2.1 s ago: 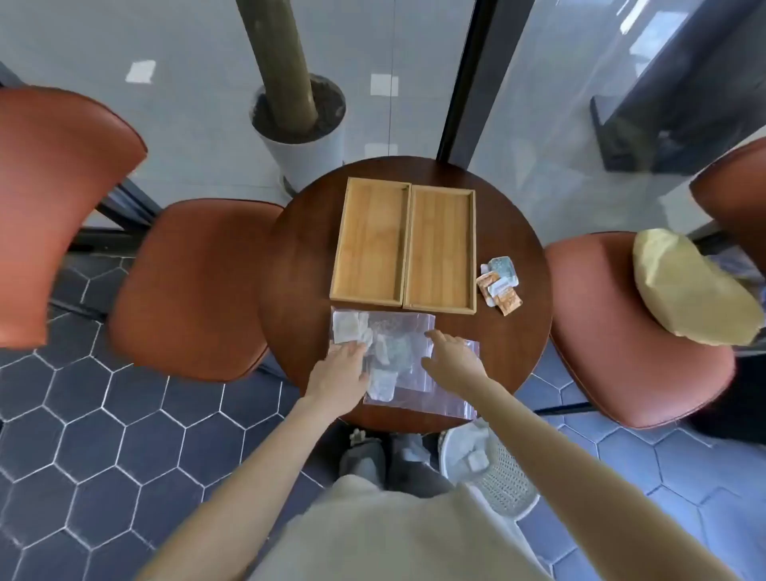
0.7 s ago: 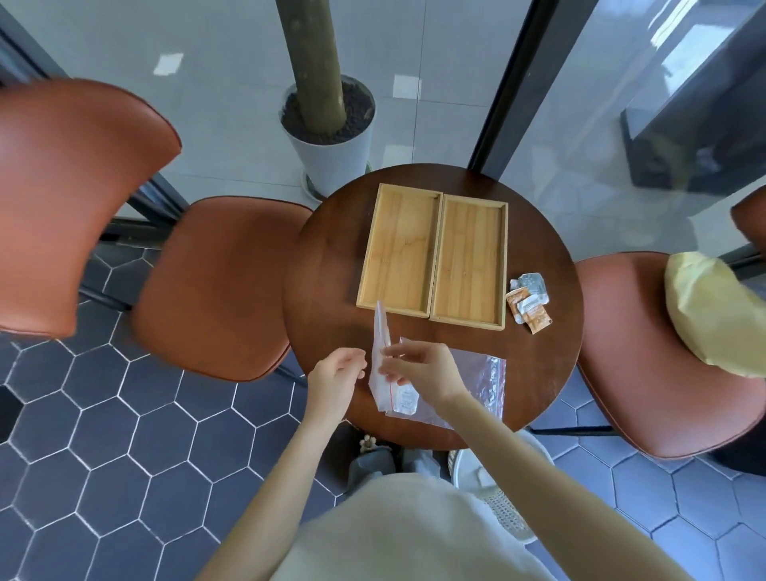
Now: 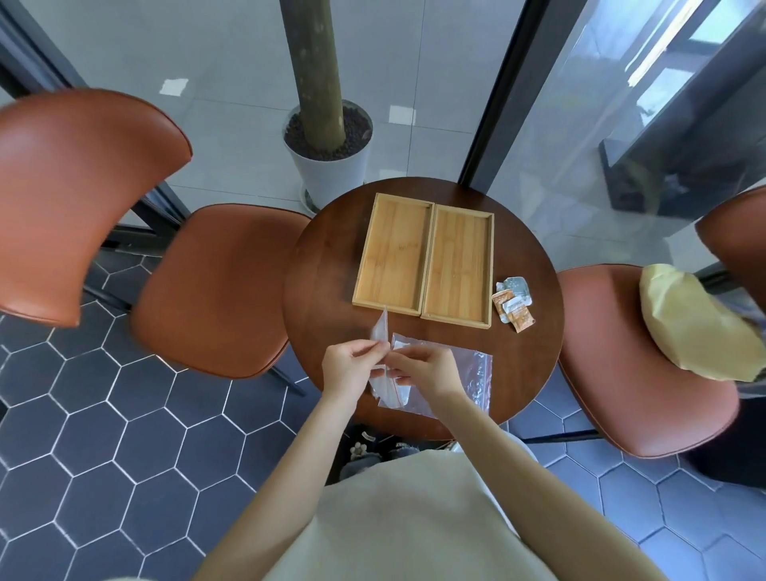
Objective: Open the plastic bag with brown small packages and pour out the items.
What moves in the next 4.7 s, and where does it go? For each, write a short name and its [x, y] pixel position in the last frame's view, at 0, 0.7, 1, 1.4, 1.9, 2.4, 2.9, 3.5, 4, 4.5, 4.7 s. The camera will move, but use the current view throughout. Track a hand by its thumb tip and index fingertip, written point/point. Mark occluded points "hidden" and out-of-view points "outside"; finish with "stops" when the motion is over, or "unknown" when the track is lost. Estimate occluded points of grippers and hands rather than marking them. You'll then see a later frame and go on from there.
clear zip bag (brown packets' bag): [383, 357] [386, 361] [389, 360] [395, 361] [400, 353] [418, 311] [425, 280] [422, 250] [419, 242] [412, 213] [422, 192]
bunch of brown packets: hidden hidden [391, 363] [393, 365] [404, 363] [430, 330] [455, 305] [449, 270] [404, 259] [394, 242] [404, 240]
left hand: [386, 344]/[384, 342] [384, 350]/[387, 352] [377, 361]/[382, 362] [355, 352]/[353, 348] [377, 313]/[381, 311] [378, 269]/[384, 268] [370, 279]/[365, 267] [367, 316]/[365, 287] [362, 318]/[366, 290] [365, 317]/[364, 294] [365, 318]/[363, 295]
right hand: [387, 356]/[385, 358] [393, 356]/[387, 361] [413, 350]/[407, 353] [437, 339]/[434, 336] [434, 358]/[423, 354] [434, 325]/[417, 325] [459, 281]/[463, 297] [454, 240]/[465, 248] [442, 231]/[442, 232] [431, 195]/[423, 193] [444, 181]/[436, 178]

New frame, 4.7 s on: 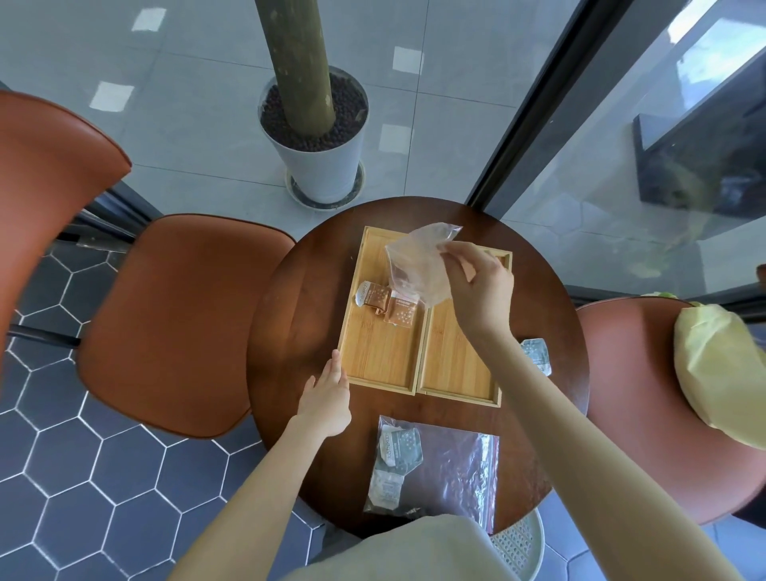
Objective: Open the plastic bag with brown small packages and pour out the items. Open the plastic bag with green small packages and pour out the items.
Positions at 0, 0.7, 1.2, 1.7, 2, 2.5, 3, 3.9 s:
clear zip bag (brown packets' bag): [421, 264] [436, 368] [405, 441] [358, 469] [343, 472] [318, 451] [311, 433] [305, 432]
left hand: [346, 398]/[345, 363] [381, 356]/[386, 348] [350, 427]/[352, 418] [309, 467]/[310, 460] [293, 464]/[294, 470] [272, 435]/[270, 436] [299, 465]/[299, 424] [343, 472]/[346, 441]
right hand: [453, 254]/[442, 247] [496, 366]/[496, 366] [474, 412]/[465, 412] [409, 499]/[407, 500] [399, 515]/[398, 508] [374, 482]/[391, 461] [353, 464]/[358, 427] [458, 483]/[454, 467]

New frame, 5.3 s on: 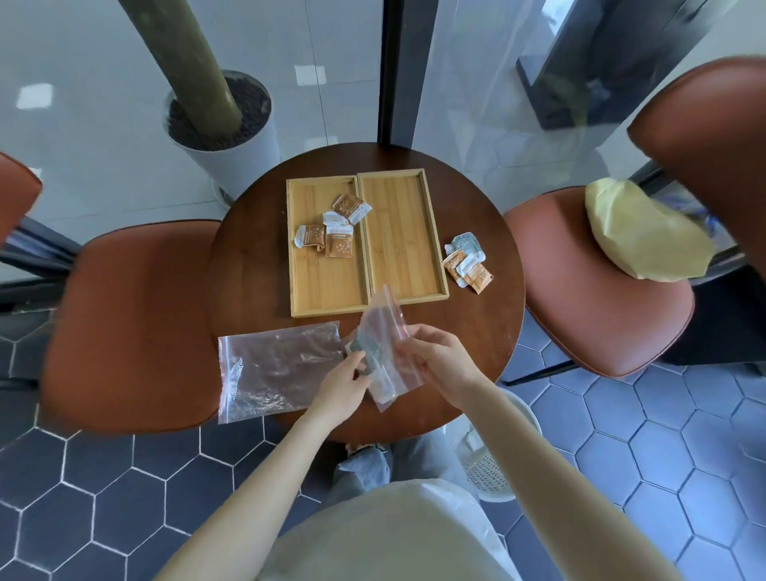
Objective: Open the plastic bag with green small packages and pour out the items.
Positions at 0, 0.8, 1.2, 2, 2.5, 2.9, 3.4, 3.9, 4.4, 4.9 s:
clear zip bag (green packets' bag): [385, 350] [362, 380] [365, 380] [372, 371] [376, 370] [425, 345] [417, 322] [433, 295] [433, 244] [417, 217]
bunch of green packets: [370, 355] [366, 406] [368, 404] [378, 387] [366, 380] [418, 368] [434, 347] [471, 315] [462, 257] [403, 238]
left hand: [369, 369]/[365, 347] [370, 358]/[362, 361] [363, 360]/[372, 368] [354, 363]/[361, 371] [338, 345]/[342, 353] [387, 319]/[391, 328] [366, 279]/[373, 291] [364, 299]/[361, 289] [373, 321]/[367, 282] [368, 324]/[367, 283]
right hand: [397, 346]/[394, 344] [367, 372]/[360, 378] [363, 374]/[366, 379] [397, 349]/[398, 356] [421, 341]/[424, 341] [424, 348]/[410, 352] [445, 325]/[426, 327] [475, 287]/[472, 297] [474, 232]/[470, 237] [452, 192]/[444, 195]

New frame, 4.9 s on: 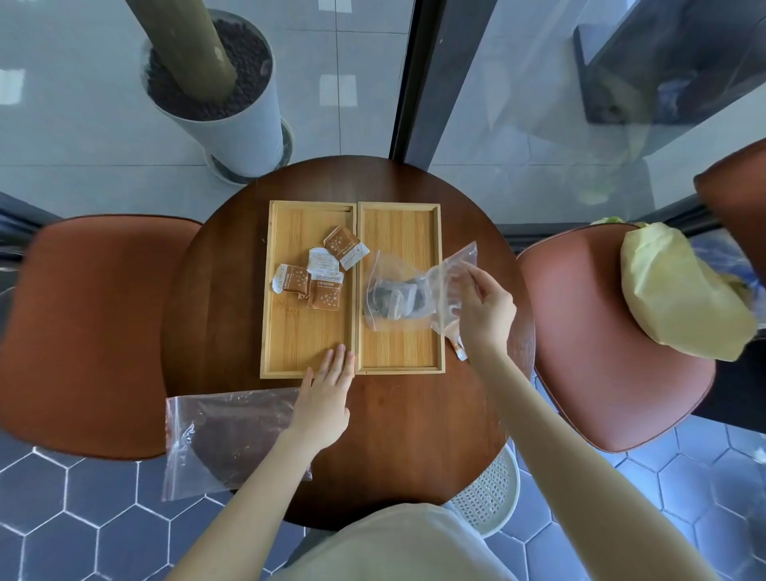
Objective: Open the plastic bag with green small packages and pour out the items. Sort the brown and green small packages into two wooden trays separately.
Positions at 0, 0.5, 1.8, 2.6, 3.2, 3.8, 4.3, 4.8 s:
clear zip bag (green packets' bag): [419, 294] [436, 278] [330, 493] [233, 490] [230, 448] [245, 439] stops
left hand: [346, 394]/[351, 345] [344, 395]/[351, 345] [246, 445]/[262, 453] [161, 465]/[167, 485] [168, 440]/[145, 426] [210, 466]/[210, 431] [298, 371]/[292, 361] [436, 352]/[439, 334]
right hand: [467, 271]/[457, 267] [465, 257]/[458, 244] [421, 409]/[405, 412] [323, 460]/[316, 456] [306, 425]/[316, 402] [306, 468]/[302, 429] [369, 381]/[358, 378] [485, 357]/[487, 342]

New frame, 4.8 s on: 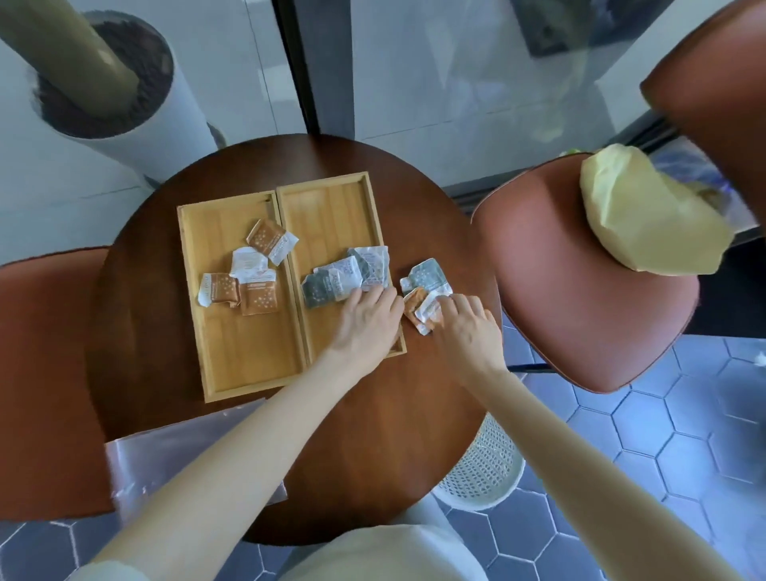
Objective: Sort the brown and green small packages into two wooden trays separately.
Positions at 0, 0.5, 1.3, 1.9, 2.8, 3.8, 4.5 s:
brown packet: [414, 307] [414, 302] [247, 340] [237, 346] stops
brown packet: [433, 309] [437, 323] [281, 324] [270, 351] [266, 358] stops
green packet: [429, 277] [429, 277] [429, 277] [429, 277] [429, 277] [410, 279] [367, 321]
green packet: [410, 284] [410, 284] [410, 284] [410, 284] [410, 284] [373, 303] [345, 338]
left hand: [391, 333]/[390, 313] [409, 308]/[399, 297] [231, 338]/[235, 332] [233, 344]/[222, 332] [419, 320]/[403, 285] [362, 303]/[356, 290] [332, 324]/[321, 293]
right hand: [445, 327]/[445, 310] [447, 333]/[456, 324] [304, 323]/[297, 323] [286, 332]/[283, 327] [440, 286]/[455, 267] [420, 290]/[417, 284] [377, 281]/[390, 261]

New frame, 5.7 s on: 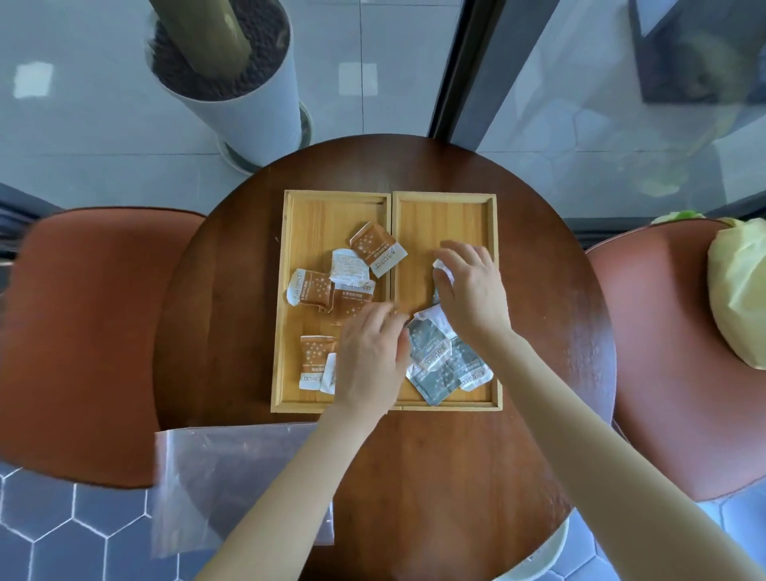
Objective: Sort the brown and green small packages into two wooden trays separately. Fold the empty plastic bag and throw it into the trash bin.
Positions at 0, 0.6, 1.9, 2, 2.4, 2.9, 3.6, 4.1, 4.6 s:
clear zip bag (brown packets' bag): [237, 485] [237, 485] [237, 485] [237, 485] [236, 495] [229, 523] outside outside outside
clear zip bag (green packets' bag): [239, 488] [239, 488] [239, 488] [239, 488] [238, 496] [230, 525] outside outside outside
bunch of brown packets: [348, 271] [347, 264] [337, 284] stops
bunch of green packets: [448, 317] [450, 294] stops
left hand: [401, 331]/[403, 317] [346, 291]/[335, 264] [231, 419]/[220, 391] [213, 455]/[186, 421] [189, 485]/[152, 467] [180, 519]/[157, 542] outside outside outside
right hand: [443, 268]/[433, 252] [388, 261]/[385, 254] [322, 432]/[311, 407] [317, 468]/[305, 436] [308, 500]/[305, 450] [301, 488]/[291, 440] outside outside outside

